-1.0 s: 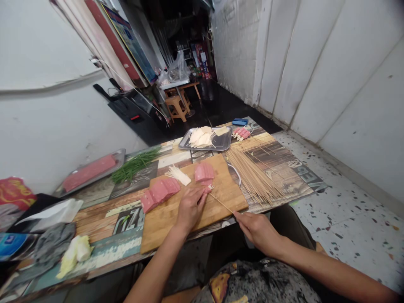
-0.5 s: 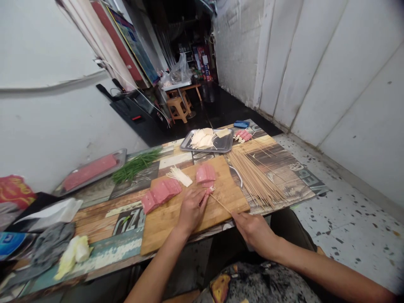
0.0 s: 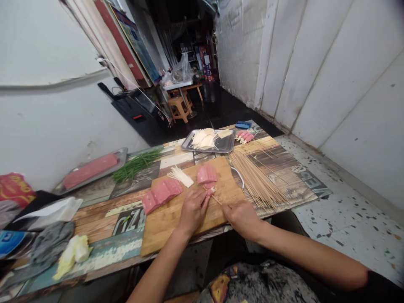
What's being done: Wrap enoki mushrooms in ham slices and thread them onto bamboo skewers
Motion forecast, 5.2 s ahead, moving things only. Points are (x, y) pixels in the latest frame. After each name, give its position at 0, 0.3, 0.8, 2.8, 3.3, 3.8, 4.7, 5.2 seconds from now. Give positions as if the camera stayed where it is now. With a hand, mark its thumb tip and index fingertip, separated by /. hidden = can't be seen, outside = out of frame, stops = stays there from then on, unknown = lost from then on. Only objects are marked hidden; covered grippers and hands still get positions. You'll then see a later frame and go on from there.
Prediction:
bamboo skewer: (218, 202) (217, 201) (230, 201) (257, 209) stops
ham and enoki roll: (206, 197) (206, 195) (219, 192) (226, 189) stops
left hand: (210, 197)/(213, 193) (210, 197)/(213, 193) (220, 194)/(224, 191) (199, 181)/(202, 184) (199, 181)/(203, 183) (201, 180)/(204, 180) (200, 183)/(199, 180) (193, 190)/(197, 189)
right hand: (229, 211)/(226, 213) (224, 207)/(225, 209) (238, 206)/(236, 208) unknown

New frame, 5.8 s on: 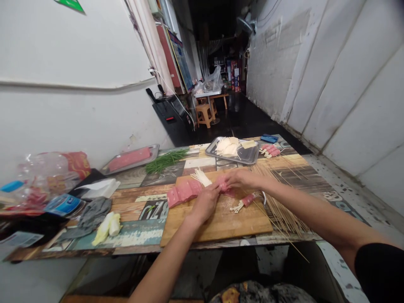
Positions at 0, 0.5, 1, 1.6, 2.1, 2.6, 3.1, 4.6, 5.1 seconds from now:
pink ham slice: (223, 183) (221, 182) (230, 163) (212, 213) stops
bunch of enoki mushrooms: (202, 177) (202, 177) (202, 177) (202, 177) (201, 180) (200, 177) (198, 174) (213, 172) (214, 173)
left hand: (220, 193)/(226, 188) (222, 191)/(227, 189) (216, 194)/(222, 189) (206, 226)/(210, 217) (202, 203)/(203, 194) (209, 184)/(206, 188) (212, 185)/(208, 191) (230, 181)/(228, 186) (224, 177)/(228, 175)
right hand: (228, 187)/(226, 190) (227, 190)/(226, 187) (232, 161)/(227, 165) (214, 186)/(218, 186) (209, 186)/(209, 180) unknown

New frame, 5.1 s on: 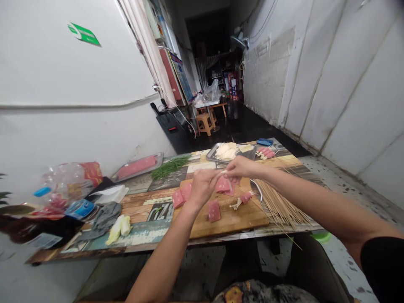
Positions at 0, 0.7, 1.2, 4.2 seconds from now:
bunch of enoki mushrooms: (213, 173) (206, 180) stops
small tuft of enoki mushrooms: hidden (212, 199) (213, 211) hidden
left hand: (222, 174)/(225, 173) (215, 200)/(216, 198) (211, 215)/(215, 214) (212, 212)/(214, 208)
right hand: (222, 178)/(227, 179) (215, 198)/(216, 201) (217, 215)/(216, 219) unknown

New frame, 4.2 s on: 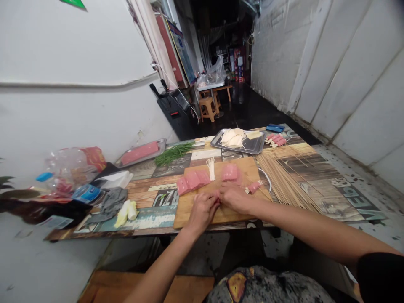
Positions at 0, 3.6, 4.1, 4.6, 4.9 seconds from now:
bamboo skewer: hidden hidden (271, 199) (271, 202) (260, 209)
ham and enoki roll: (254, 187) hidden (254, 187) (255, 189) (239, 196)
pink ham slice: (217, 199) (216, 188) stops
left hand: (219, 202)/(220, 197) (220, 193)/(222, 190) (222, 190)/(224, 188) stops

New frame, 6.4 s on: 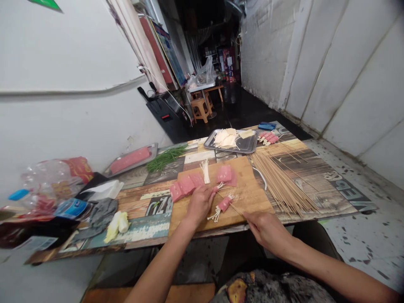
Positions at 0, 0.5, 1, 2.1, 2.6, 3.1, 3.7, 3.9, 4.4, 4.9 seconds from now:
bamboo skewer: (239, 212) (236, 210) (229, 202) (271, 192) hidden hidden hidden hidden hidden hidden
ham and enoki roll: (224, 205) (221, 202) (217, 196) (251, 188) (247, 189) stops
pink ham slice: (213, 191) (213, 190) (212, 191) (246, 184) (243, 186) stops
pink ham slice: hidden hidden hidden (225, 173) (222, 174) (224, 172) (227, 171) (225, 167) (216, 201) (217, 204)
small tuft of enoki mushrooms: (218, 187) (218, 186) (218, 186) (252, 179) (236, 190) stops
left hand: (216, 191)/(219, 190) (216, 192)/(219, 189) (215, 193)/(218, 192) (253, 194)/(249, 186) (224, 202)/(227, 195) (224, 203)/(228, 196) (227, 190)/(228, 177) (228, 188)/(229, 177) (194, 208)/(198, 197) (194, 208)/(198, 200)
right hand: (250, 221)/(244, 223) (246, 219)/(241, 220) (237, 210)/(236, 214) (276, 194)/(274, 194) (227, 180)/(230, 181) unknown

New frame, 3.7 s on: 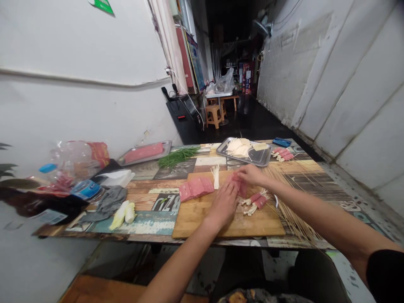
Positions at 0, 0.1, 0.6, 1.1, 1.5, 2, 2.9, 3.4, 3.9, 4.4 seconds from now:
pink ham slice: (239, 180) (237, 176) (225, 209) (225, 212) stops
bunch of enoki mushrooms: (216, 176) (216, 176) (216, 176) (214, 182) (217, 180) (219, 185) (219, 184) (218, 184) (202, 182) (213, 186)
left hand: (238, 200)/(240, 187) (238, 198)/(240, 186) (204, 212)/(208, 202) (203, 212)/(207, 204) (205, 184)/(208, 177) (221, 178)/(219, 177) (222, 179)/(219, 180) (220, 177)/(220, 178) (205, 173)/(204, 175) (221, 184)/(218, 187)
right hand: (239, 174)/(236, 177) (240, 168)/(239, 171) (224, 222)/(225, 220) (215, 182)/(216, 183) (213, 169)/(218, 172) (221, 178)/(223, 179) stops

